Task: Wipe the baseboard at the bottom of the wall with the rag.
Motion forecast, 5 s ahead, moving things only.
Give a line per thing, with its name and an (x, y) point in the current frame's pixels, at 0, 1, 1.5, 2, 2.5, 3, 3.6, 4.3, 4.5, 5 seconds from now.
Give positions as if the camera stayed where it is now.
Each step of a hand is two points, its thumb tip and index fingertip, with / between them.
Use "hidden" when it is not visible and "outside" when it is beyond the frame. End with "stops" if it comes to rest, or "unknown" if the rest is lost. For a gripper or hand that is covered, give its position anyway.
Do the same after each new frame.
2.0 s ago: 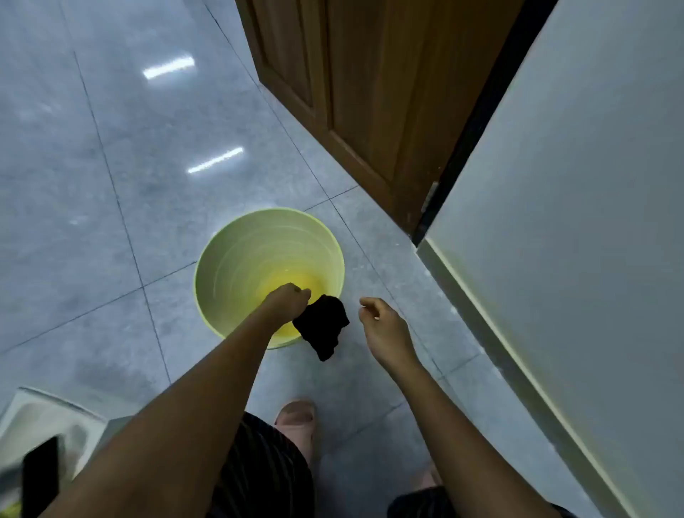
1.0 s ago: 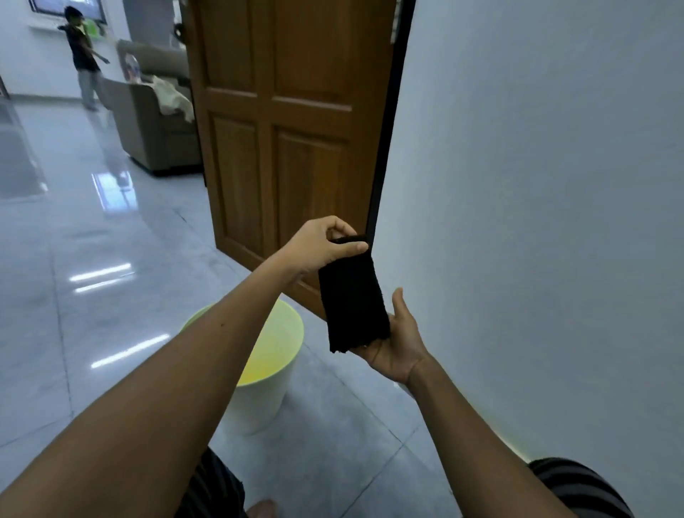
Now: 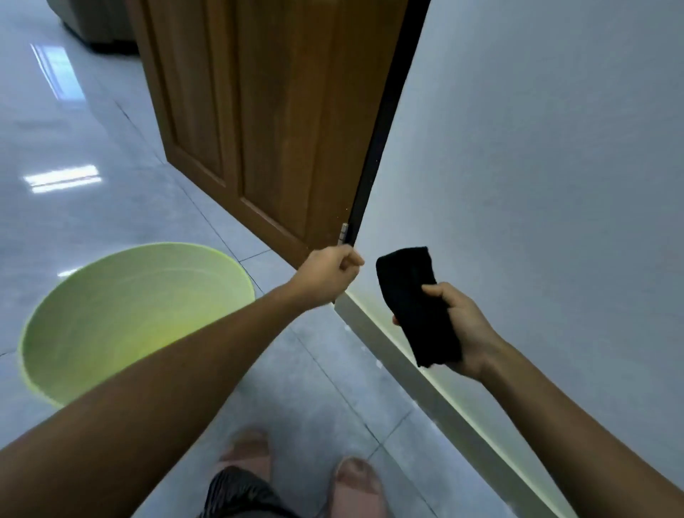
black rag: (418, 304) (370, 324) (367, 316) (359, 305) (382, 326) (403, 345) (419, 365) (420, 373) (429, 392) (445, 403)
left hand: (357, 266)/(360, 267) (327, 368)/(316, 337) (327, 369)/(316, 337) (327, 369)/(317, 337) (346, 397)/(342, 361) (346, 410)/(336, 371) (369, 426)/(365, 381) (369, 430)/(365, 382) (372, 429)/(366, 382) (398, 459)/(393, 406)
right hand: (417, 291)/(393, 304) (358, 334)/(347, 323) (353, 329)/(345, 317) (350, 321)/(335, 306) (373, 343)/(361, 325) (393, 362)/(381, 345) (408, 379)/(392, 360) (408, 387)/(393, 368) (416, 404)/(398, 382) (436, 421)/(419, 397)

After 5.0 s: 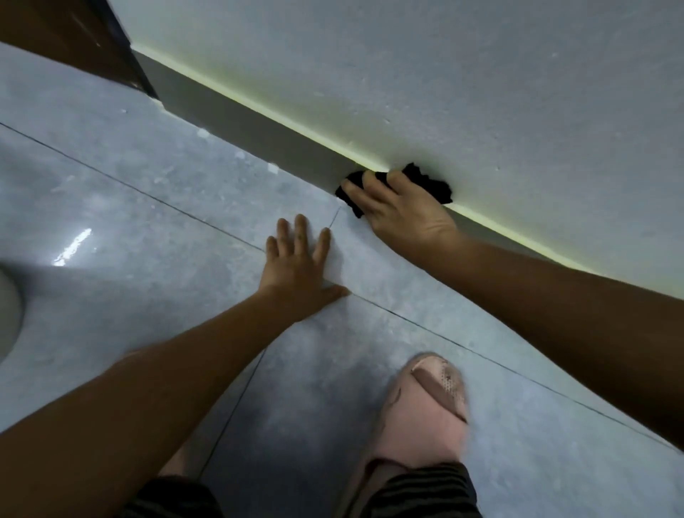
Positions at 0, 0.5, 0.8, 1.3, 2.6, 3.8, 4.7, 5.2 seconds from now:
black rag: (393, 187) (421, 181) (429, 214) (435, 209) (519, 256) (540, 265) (632, 332) (595, 306)
left hand: (346, 283)/(323, 222) (371, 311)/(357, 235) (370, 322)/(356, 245) (398, 310)/(370, 245) (422, 323)/(408, 269) (460, 358)/(451, 289) (494, 376)/(496, 314) (499, 384)/(495, 315)
right hand: (384, 217)/(353, 194) (402, 209)/(367, 178) (419, 240)/(384, 214) (423, 235)/(387, 208) (514, 280)/(479, 256) (536, 292)/(504, 260) (620, 356)/(587, 322) (592, 331)/(572, 311)

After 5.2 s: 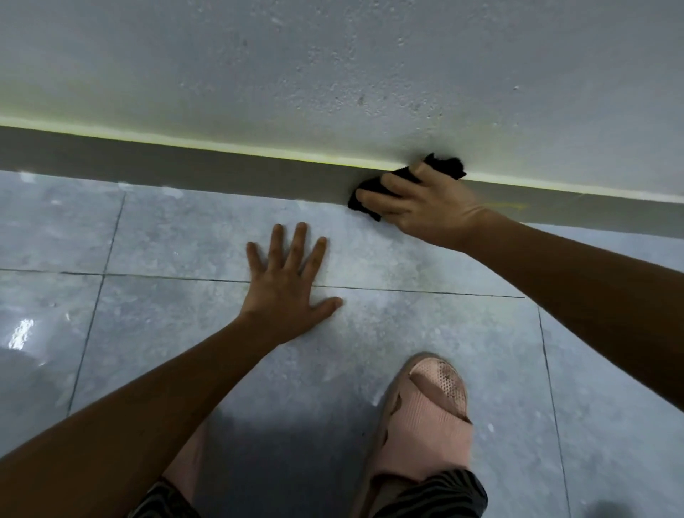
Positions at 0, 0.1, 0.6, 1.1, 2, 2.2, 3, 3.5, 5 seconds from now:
black rag: (406, 183) (437, 192) (417, 185) (465, 178) (486, 195) (514, 201) (478, 214) (506, 218) (488, 252)
left hand: (341, 295)/(320, 232) (340, 295)/(320, 234) (360, 295)/(346, 233) (379, 301)/(372, 240) (388, 299)/(378, 238) (387, 300)/(380, 237) (383, 304)/(381, 238) stops
right hand: (413, 207)/(391, 197) (443, 213)/(423, 202) (414, 216)/(391, 199) (456, 197)/(430, 183) (506, 185)/(486, 181) (521, 190)/(530, 187) (497, 212)/(495, 199) (536, 208)/(529, 199) (497, 244)/(485, 215)

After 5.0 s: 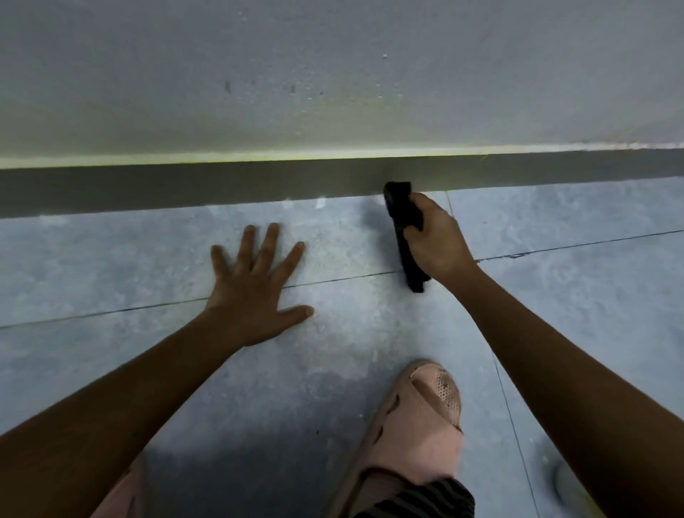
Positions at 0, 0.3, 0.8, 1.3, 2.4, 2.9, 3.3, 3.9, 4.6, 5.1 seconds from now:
black rag: (407, 233) (389, 216) (398, 215) (359, 217) (353, 234) (362, 234) (387, 262) (442, 247) (363, 226) (373, 220)
left hand: (313, 304)/(298, 236) (313, 304)/(298, 236) (313, 304)/(298, 236) (312, 305)/(300, 237) (256, 321)/(218, 243) (245, 316)/(205, 245) (257, 311)/(219, 242) (265, 305)/(225, 235) (228, 303)/(192, 242) (225, 307)/(190, 246)
right hand: (413, 224)/(398, 197) (414, 234)/(391, 208) (374, 208)/(424, 196) (324, 213)/(385, 197) (310, 253)/(316, 214) (343, 241)/(349, 205) (386, 283)/(364, 264) (427, 248)/(424, 225) (355, 237)/(348, 211) (393, 242)/(360, 206)

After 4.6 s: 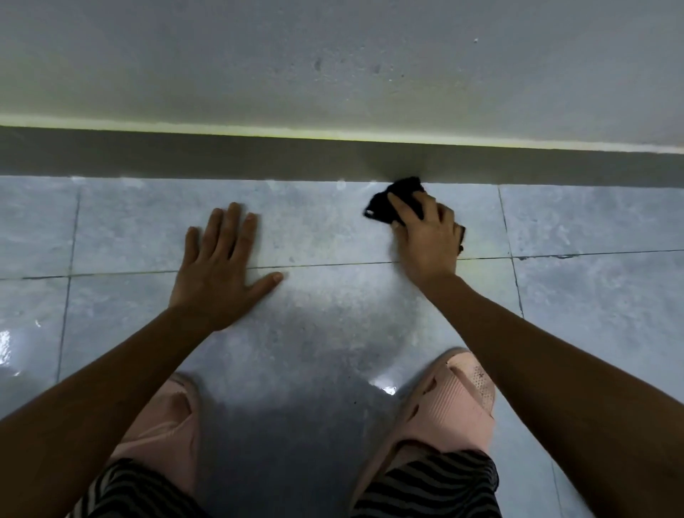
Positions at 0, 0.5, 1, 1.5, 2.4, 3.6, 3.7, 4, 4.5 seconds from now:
black rag: (408, 211) (418, 206) (297, 207) (304, 207) (190, 204) (96, 199) (55, 199) (126, 200) outside
left hand: (279, 272)/(249, 212) (276, 274)/(247, 216) (261, 270)/(204, 210) (197, 272)/(141, 217) (130, 271)/(66, 225) (42, 285)/outside (38, 284)/outside outside outside
right hand: (399, 222)/(394, 196) (436, 230)/(406, 192) (317, 221)/(273, 193) (324, 223)/(280, 188) (216, 218)/(169, 193) (108, 210)/(63, 176) (65, 209)/(18, 176) (145, 213)/(101, 182) (19, 202)/outside

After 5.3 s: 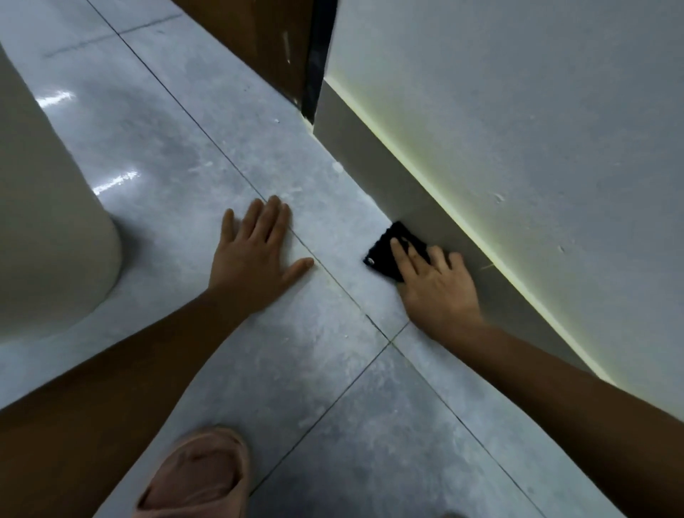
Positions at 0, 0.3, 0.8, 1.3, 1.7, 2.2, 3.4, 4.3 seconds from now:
black rag: (404, 255) (354, 207) (360, 211) (325, 173) (316, 162) (305, 151) (353, 234) (465, 363)
left hand: (313, 258)/(282, 203) (291, 233)/(254, 174) (278, 225)/(234, 164) (277, 223)/(234, 163) (276, 226)/(234, 164) (278, 227)/(233, 163) (313, 256)/(282, 195) (427, 344)/(419, 287)
right hand: (404, 274)/(399, 232) (359, 212)/(352, 176) (360, 229)/(356, 186) (313, 180)/(317, 149) (303, 168)/(304, 136) (303, 162)/(290, 129) (354, 256)/(332, 216) (452, 384)/(450, 340)

